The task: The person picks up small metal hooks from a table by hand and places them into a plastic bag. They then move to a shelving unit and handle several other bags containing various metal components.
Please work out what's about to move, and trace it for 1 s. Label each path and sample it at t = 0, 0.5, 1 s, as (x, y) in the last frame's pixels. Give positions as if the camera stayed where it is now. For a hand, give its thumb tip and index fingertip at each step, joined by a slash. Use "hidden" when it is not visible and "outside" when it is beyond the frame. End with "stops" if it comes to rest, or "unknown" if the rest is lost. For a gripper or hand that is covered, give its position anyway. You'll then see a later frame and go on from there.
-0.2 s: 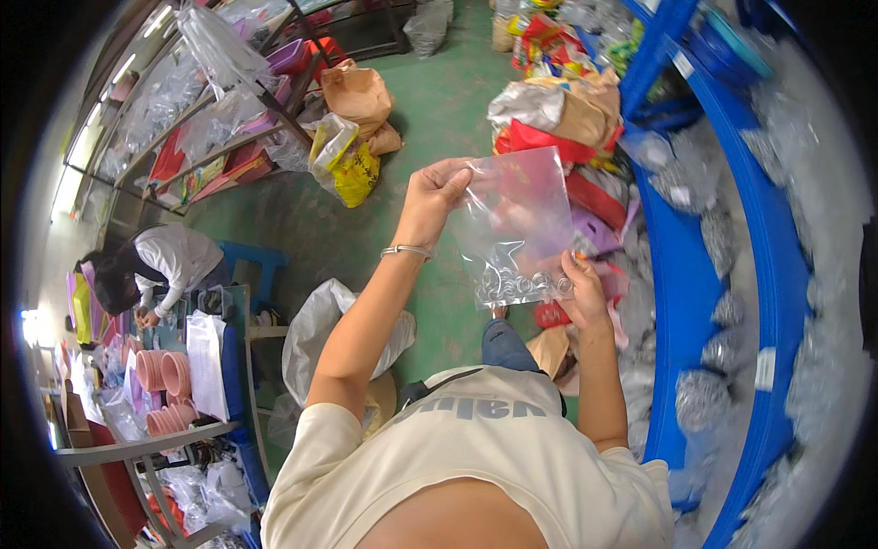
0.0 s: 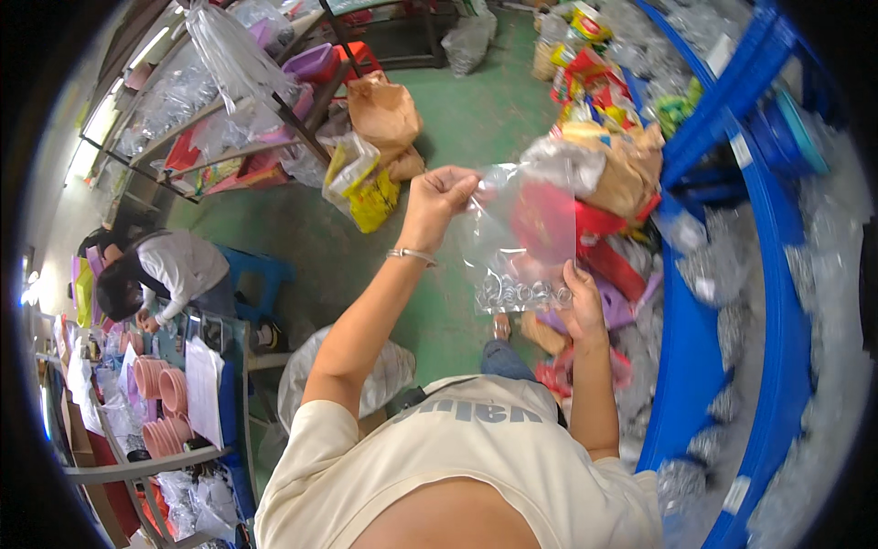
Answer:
clear plastic bag of metal hooks: (523, 239) (452, 65) (441, 6)
left hand: (473, 180)/(477, 182) (430, 43)/(432, 46) (426, 5)/(425, 6)
right hand: (566, 260)/(547, 270) (462, 87)/(456, 91) (445, 12)/(441, 17)

